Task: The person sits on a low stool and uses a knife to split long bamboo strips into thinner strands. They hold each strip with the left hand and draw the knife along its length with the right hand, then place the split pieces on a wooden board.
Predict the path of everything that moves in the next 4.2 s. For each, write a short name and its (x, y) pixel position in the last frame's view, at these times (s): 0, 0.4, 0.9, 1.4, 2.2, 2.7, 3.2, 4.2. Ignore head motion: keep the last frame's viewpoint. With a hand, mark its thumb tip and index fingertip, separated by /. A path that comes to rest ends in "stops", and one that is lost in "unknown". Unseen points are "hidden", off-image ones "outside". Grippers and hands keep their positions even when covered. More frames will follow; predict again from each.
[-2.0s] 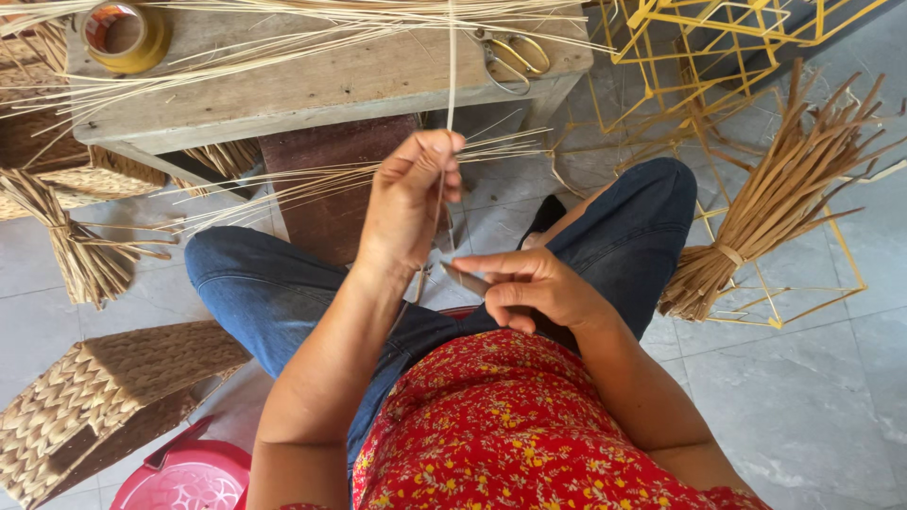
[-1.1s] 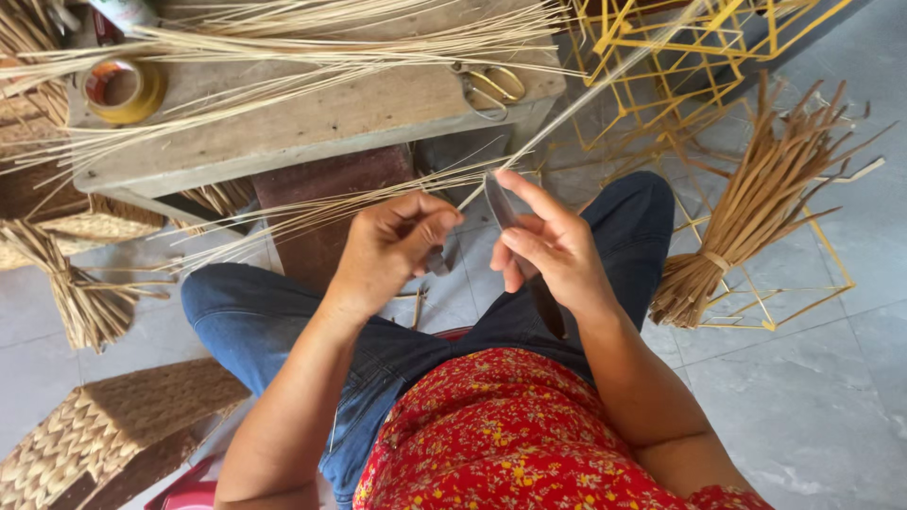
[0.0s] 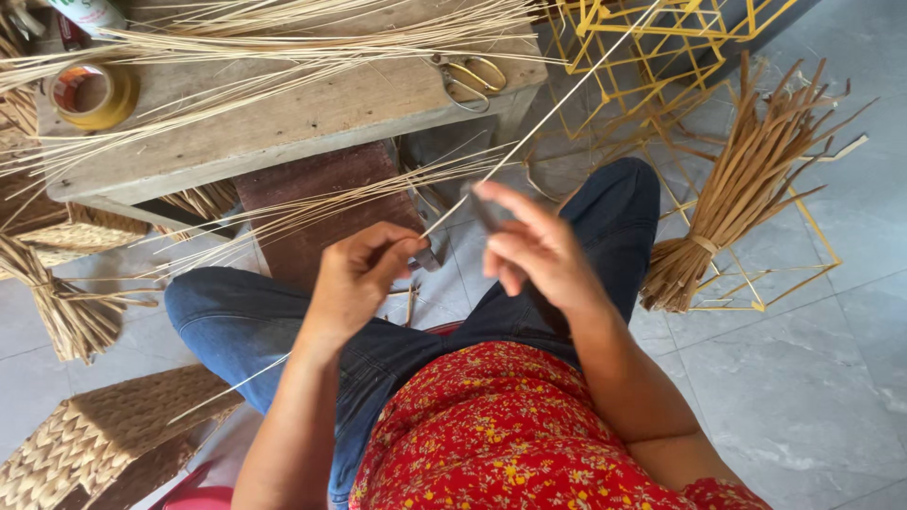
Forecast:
knife with dark handle: (510, 248) (534, 242) (619, 201) (562, 283) (570, 232) (547, 239) (558, 232) (560, 236)
thin bamboo strip: (432, 229) (449, 234) (416, 249) (453, 228) (516, 193) (476, 225) (462, 233) (485, 219)
left hand: (414, 244)/(424, 242) (434, 250)/(443, 250) (360, 277)/(372, 276) outside (468, 258)/(481, 242) (446, 257)/(451, 246) (421, 272)/(427, 257) (447, 251)/(452, 229)
right hand: (500, 243)/(486, 196) (513, 220)/(504, 185) (623, 160)/(623, 131) (551, 262)/(523, 239) (567, 195)/(551, 160) (534, 214)/(527, 173) (544, 201)/(544, 168) (550, 206)/(548, 170)

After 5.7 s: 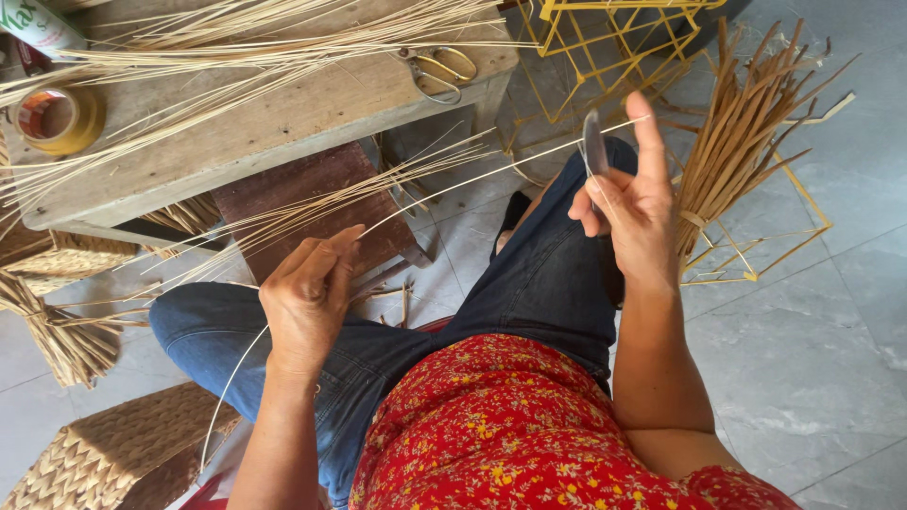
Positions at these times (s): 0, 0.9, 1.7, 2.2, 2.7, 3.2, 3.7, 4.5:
knife with dark handle: (604, 205) (587, 184) (490, 245) (669, 138) (470, 261) (486, 229) (551, 207) (584, 179)
thin bamboo strip: (376, 227) (363, 241) (406, 240) (315, 239) (384, 227) (409, 208) (424, 201) (261, 190)
left hand: (356, 245)/(356, 228) (354, 250)/(354, 236) (395, 252)/(401, 243) (315, 248)/(322, 234) (379, 238)/(391, 227) (376, 244)/(383, 232) (330, 256)/(336, 245) (210, 216)/(211, 214)
right hand: (593, 175)/(642, 103) (585, 162)/(597, 112) (473, 222)/(468, 170) (680, 100)/(705, 67) (451, 239)/(435, 185) (461, 207)/(450, 159) (534, 170)/(528, 140) (585, 133)/(585, 113)

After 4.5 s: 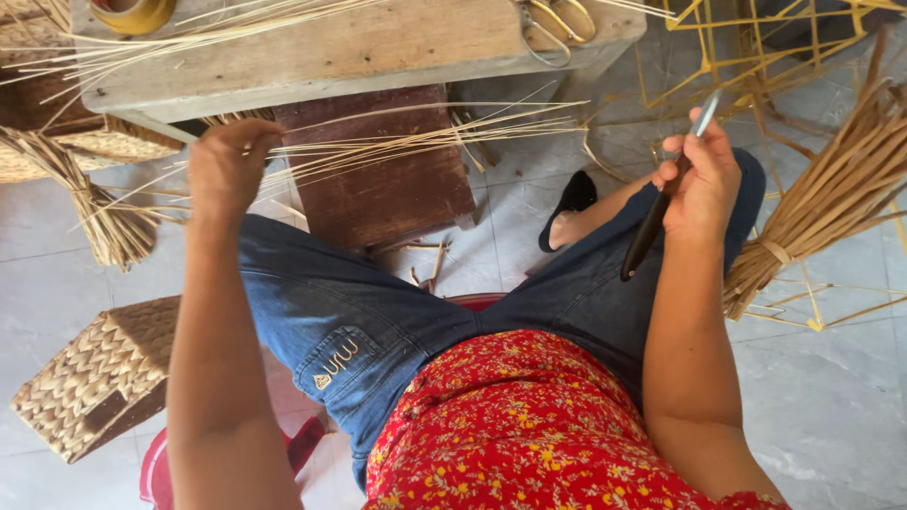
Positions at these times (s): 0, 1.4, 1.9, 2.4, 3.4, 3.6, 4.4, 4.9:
knife with dark handle: (669, 187) (553, 171) (547, 162) (546, 166) (533, 194) (517, 204) (671, 147) (706, 163)
long bamboo strip: hidden hidden hidden hidden (378, 13) (427, 52) (600, 101) (346, 84)
left hand: (278, 136)/(279, 134) outside outside outside (349, 81)/(357, 84) (392, 148)/(399, 143) (298, 205)/(309, 195) (350, 174)/(353, 156)
right hand: (687, 139)/(693, 116) (532, 128)/(522, 118) (527, 125)/(519, 114) (524, 127)/(517, 117) (504, 162)/(492, 136) (497, 173)/(482, 130) (687, 105)/(719, 50) (724, 122)/(739, 74)

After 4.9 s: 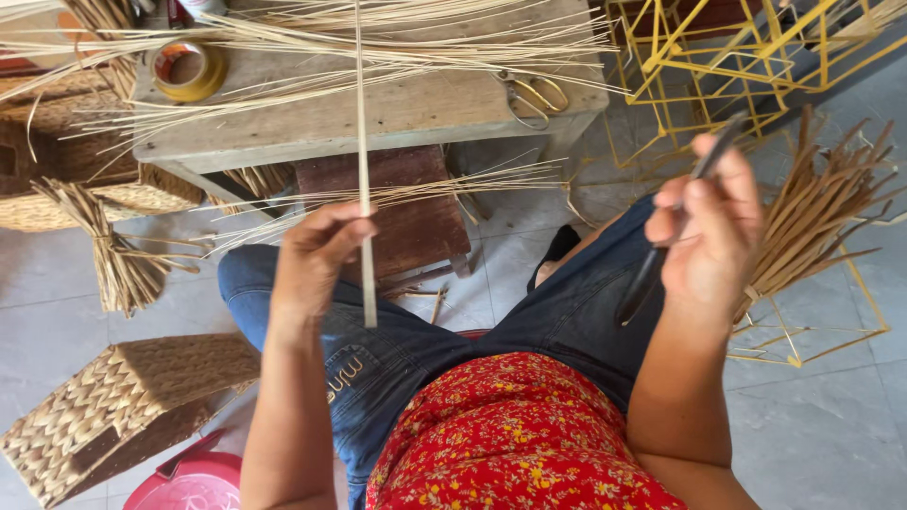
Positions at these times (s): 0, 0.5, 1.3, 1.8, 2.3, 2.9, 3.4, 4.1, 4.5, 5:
knife with dark handle: (682, 217) (539, 272) (552, 245) (550, 248) (606, 254) (764, 243) (756, 245) (515, 274) (519, 279) (651, 235)
long bamboo strip: (363, 149) (463, 174) (513, 196) (535, 176) (587, 200) (423, 173) (402, 158) (481, 231) (491, 232) (478, 259)
left hand: (364, 226)/(366, 210) (469, 229)/(473, 212) (500, 253)/(503, 248) (492, 238)/(494, 236) (456, 266)/(458, 261) (322, 276)/(327, 263) (326, 289)/(333, 281) (341, 346)/(352, 335) (423, 297)/(432, 294) (355, 329)/(368, 327)
right hand: (693, 182)/(702, 143) (519, 242)/(507, 214) (527, 217)/(525, 217) (528, 221)/(525, 219) (618, 206)/(608, 217) (821, 195)/(810, 204) (802, 190)/(784, 179) (496, 245)/(478, 222) (500, 249)/(490, 222) (656, 188)/(652, 169)

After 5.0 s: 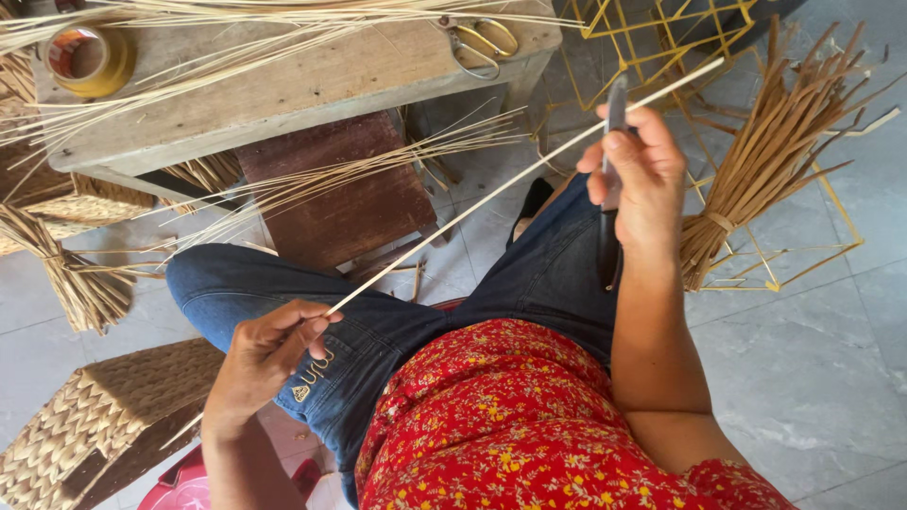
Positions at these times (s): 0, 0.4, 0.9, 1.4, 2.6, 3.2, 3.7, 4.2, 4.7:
knife with dark handle: (611, 184) (604, 194) (526, 249) (532, 288) (544, 240) (664, 195) (499, 251) (578, 209) (609, 203)
long bamboo strip: (439, 234) (406, 271) (351, 310) (345, 342) (448, 231) (402, 243) (445, 223) (396, 266) (353, 195)
left hand: (320, 324)/(334, 320) (342, 320)/(356, 290) (459, 225)/(463, 202) (465, 248)/(472, 221) (400, 271)/(410, 265) (362, 281)/(367, 268) (408, 260)/(416, 255) (377, 282)/(387, 274) (341, 227)/(353, 218)
right hand: (610, 133)/(605, 114) (601, 149)/(589, 131) (516, 209)/(497, 168) (537, 238)/(496, 184) (525, 194)/(522, 170) (681, 127)/(678, 114) (474, 224)/(460, 197) (572, 153)/(569, 130) (615, 148)/(607, 121)

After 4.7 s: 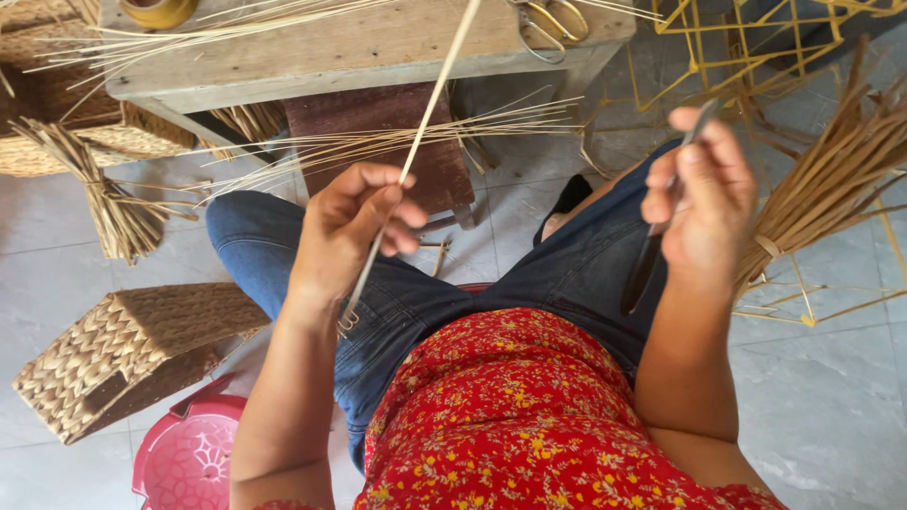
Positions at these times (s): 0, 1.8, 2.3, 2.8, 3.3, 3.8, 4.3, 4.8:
knife with dark handle: (669, 205) (606, 233) (690, 233) (615, 237) (540, 228) (556, 234) (543, 247) (571, 235)
long bamboo strip: (411, 159) (443, 95) (428, 99) (406, 77) (464, 165) (535, 163) (582, 158) (511, 186)
right hand: (686, 149)/(683, 119) (566, 206)/(566, 214) (656, 202)/(655, 199) (600, 188)/(582, 164) (525, 174)/(517, 139) (545, 177)/(535, 153) (517, 208)/(504, 185) (556, 188)/(551, 156)

